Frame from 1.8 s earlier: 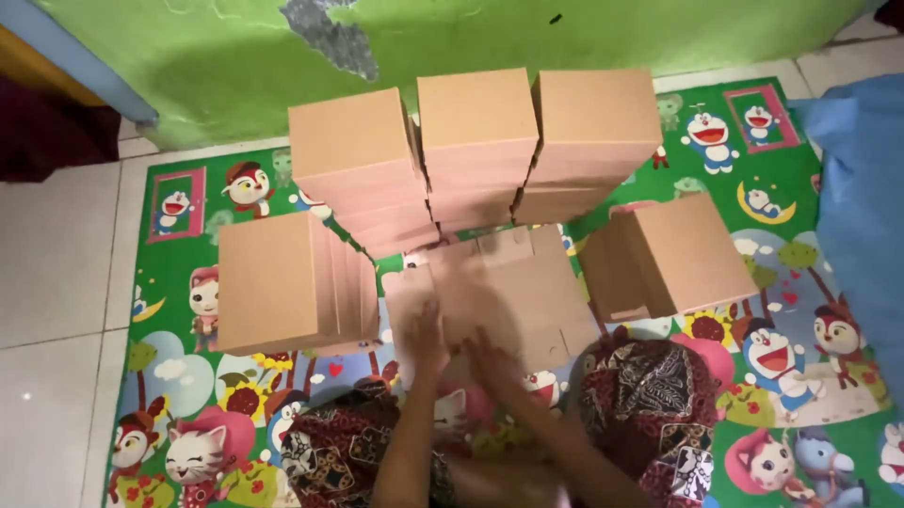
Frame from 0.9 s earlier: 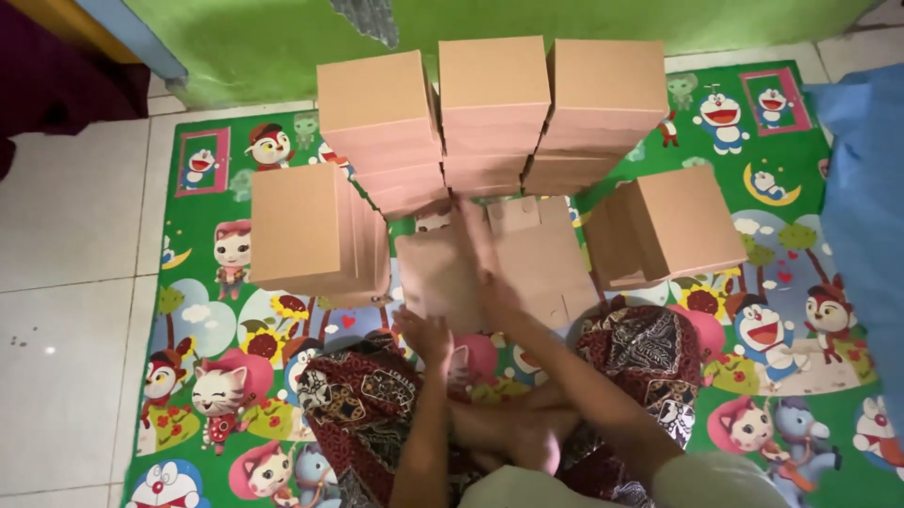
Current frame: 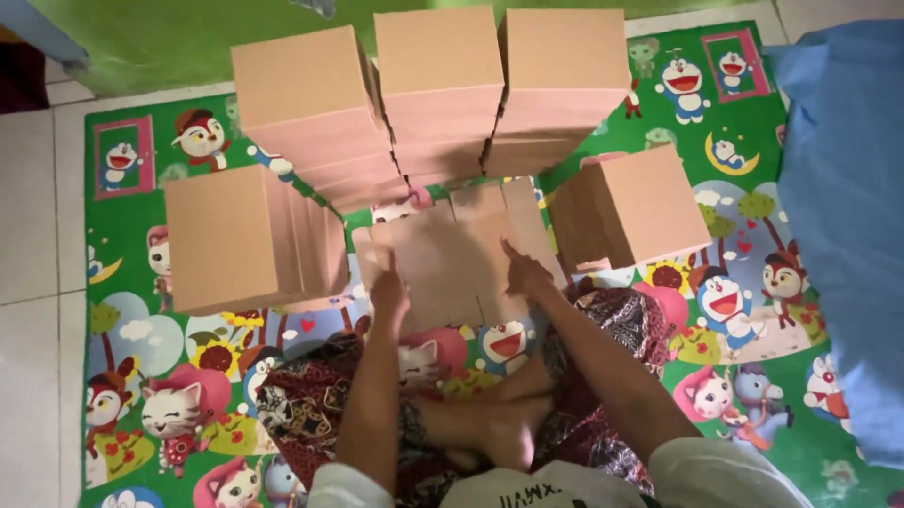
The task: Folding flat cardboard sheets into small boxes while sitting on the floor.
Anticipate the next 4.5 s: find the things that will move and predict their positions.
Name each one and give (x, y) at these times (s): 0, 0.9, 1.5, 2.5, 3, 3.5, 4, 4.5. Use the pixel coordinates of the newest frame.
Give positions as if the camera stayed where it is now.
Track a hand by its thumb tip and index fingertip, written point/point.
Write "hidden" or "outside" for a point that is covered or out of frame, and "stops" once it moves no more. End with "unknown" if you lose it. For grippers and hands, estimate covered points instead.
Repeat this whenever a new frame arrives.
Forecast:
left hand: (405, 285)/(391, 249) (388, 301)/(383, 303) (467, 283)/(462, 265) (463, 258)/(457, 253) (483, 344)/(462, 318) (419, 304)/(427, 304) (441, 292)/(433, 289) (486, 299)/(472, 271)
right hand: (505, 296)/(502, 240) (494, 293)/(513, 248) (505, 291)/(527, 247) (519, 279)/(483, 240) (500, 300)/(508, 261) (529, 285)/(528, 255) (534, 288)/(525, 272) (559, 262)/(553, 259)

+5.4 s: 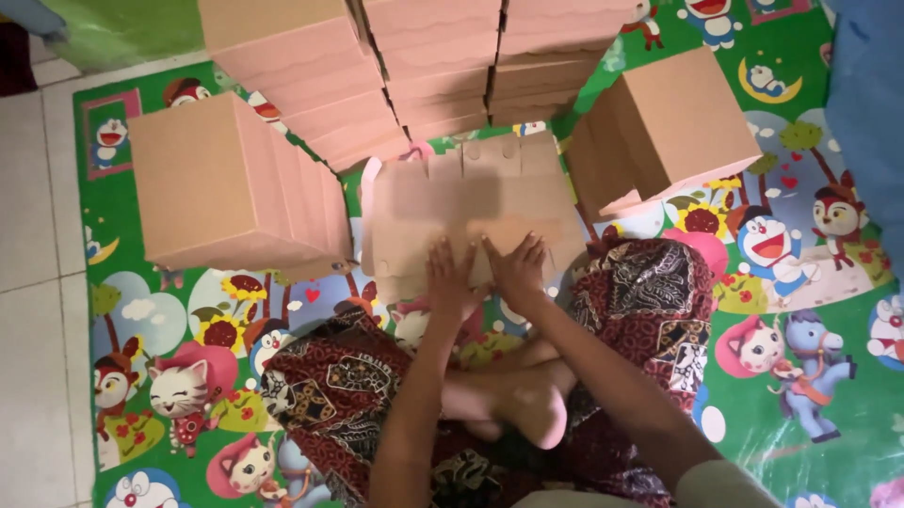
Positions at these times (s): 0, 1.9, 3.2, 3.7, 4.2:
brown die-cut cardboard box blank: (469, 223) (464, 211) (451, 215) (465, 220) (462, 219)
left hand: (493, 285)/(470, 243) (398, 272)/(396, 260) (396, 308)/(386, 280) (410, 301)/(392, 283) (419, 316)/(395, 291)
right hand: (496, 286)/(485, 237) (445, 276)/(449, 265) (428, 299)/(423, 275) (425, 301)/(421, 276) (410, 305)/(413, 277)

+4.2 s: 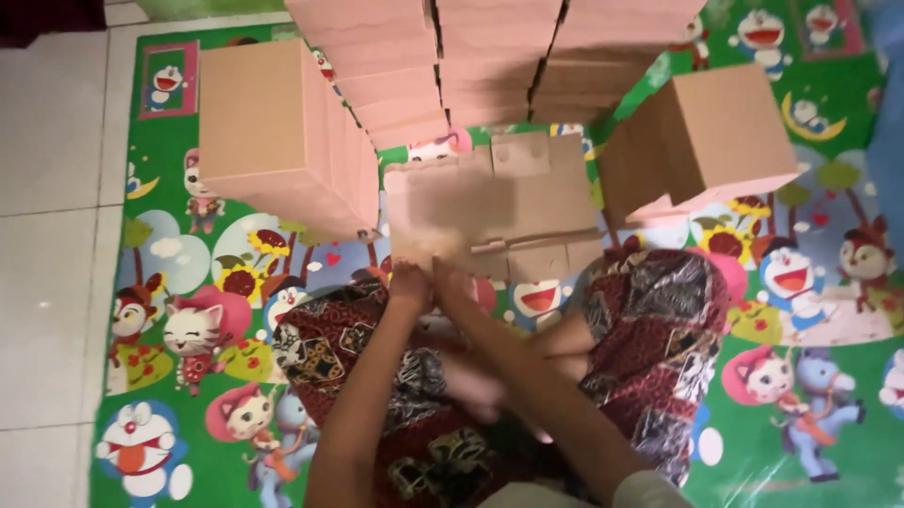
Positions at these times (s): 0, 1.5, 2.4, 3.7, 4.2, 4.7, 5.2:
left hand: (434, 298)/(413, 271) (437, 289)/(436, 263) (447, 262)/(441, 249) (527, 234)/(528, 209) (515, 236)/(515, 198) (485, 256)/(497, 204) (490, 243)/(487, 229)
right hand: (427, 285)/(434, 259) (468, 291)/(464, 281) (525, 249)/(527, 228) (557, 226)/(560, 195) (539, 223)/(552, 200) (531, 225)/(527, 194) (517, 223)/(502, 197)

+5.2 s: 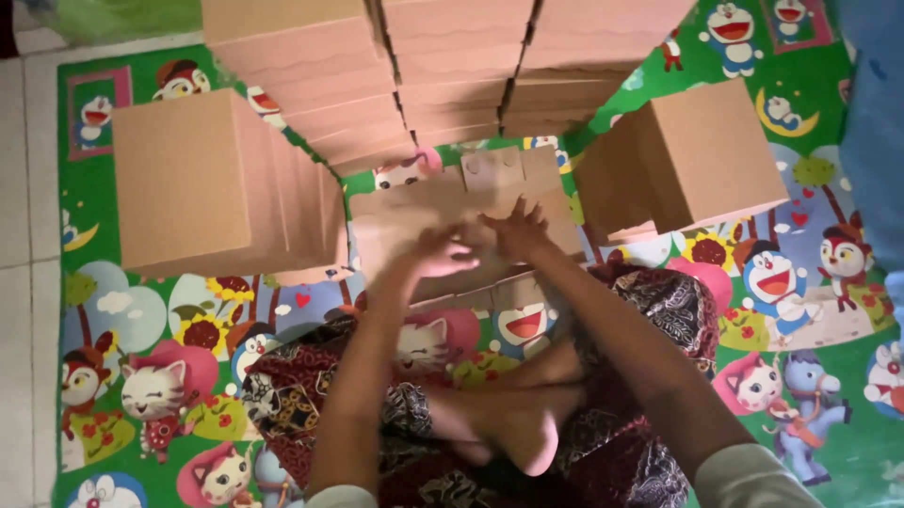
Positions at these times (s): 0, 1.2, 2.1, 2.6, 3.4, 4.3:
left hand: (472, 263)/(469, 247) (407, 271)/(392, 215) (430, 278)/(424, 235) (409, 272)/(392, 231) (418, 268)/(385, 227) (577, 245)/(589, 239)
right hand: (499, 242)/(481, 216) (473, 203)/(454, 191) (444, 245)/(452, 223) (439, 242)/(428, 220) (513, 279)/(517, 262) (542, 290)/(545, 283)

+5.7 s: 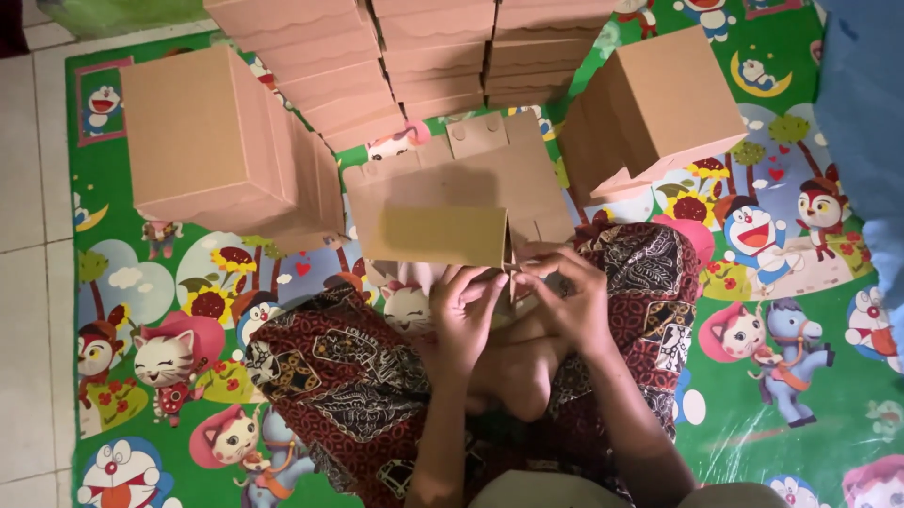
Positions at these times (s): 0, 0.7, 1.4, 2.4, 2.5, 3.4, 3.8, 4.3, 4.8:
brown die-cut cardboard box blank: (452, 237) (457, 167) (434, 222) (420, 212) (420, 210) (426, 217) (429, 220) (434, 221) (434, 227)
left hand: (503, 277)/(497, 267) (510, 264)/(520, 261) (514, 283)/(503, 289) (494, 274)/(484, 266) (493, 271)/(482, 261) (496, 287)/(487, 271) (483, 296)/(481, 276) (409, 302)/(412, 297) (447, 264)/(416, 255)
right hand: (514, 279)/(519, 273) (530, 310)/(524, 280) (497, 266)/(503, 256) (502, 258)/(497, 259) (503, 257)/(497, 259) (496, 281)/(495, 281) (490, 291)/(497, 281) (499, 277)/(499, 280) (486, 262)/(500, 260)

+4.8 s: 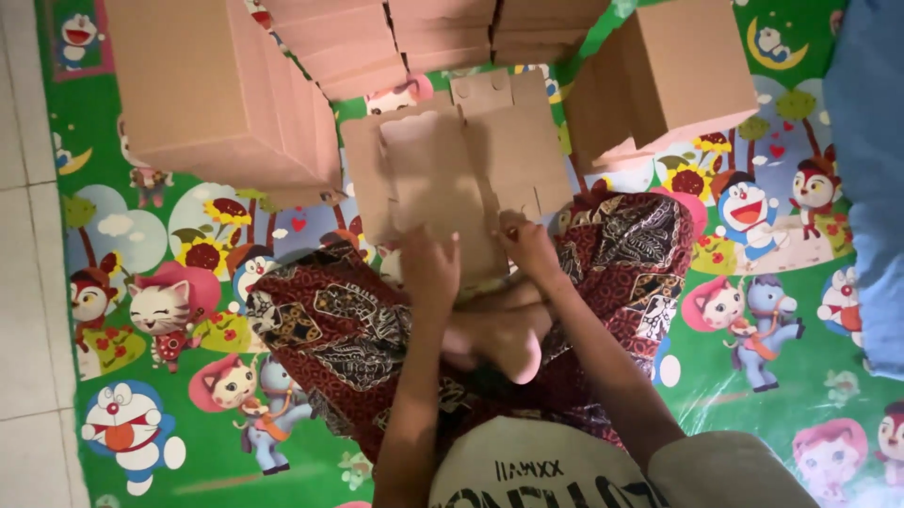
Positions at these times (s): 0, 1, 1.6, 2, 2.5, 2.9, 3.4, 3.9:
brown die-cut cardboard box blank: (442, 198) (449, 222) (457, 240) (466, 218) (462, 225) (448, 190) (444, 173) (444, 201)
left hand: (455, 236)/(425, 226) (493, 241)/(492, 240) (503, 255)/(484, 237) (507, 268)/(502, 246) (507, 237)/(503, 251) (498, 199)/(493, 192) (398, 227)/(407, 189) (462, 255)/(452, 219)
right hand: (493, 234)/(506, 233) (509, 241)/(512, 236) (518, 248)/(522, 246) (515, 256)/(521, 249) (539, 258)/(558, 219) (533, 272)/(545, 244) (524, 276)/(524, 259) (485, 276)/(502, 258)

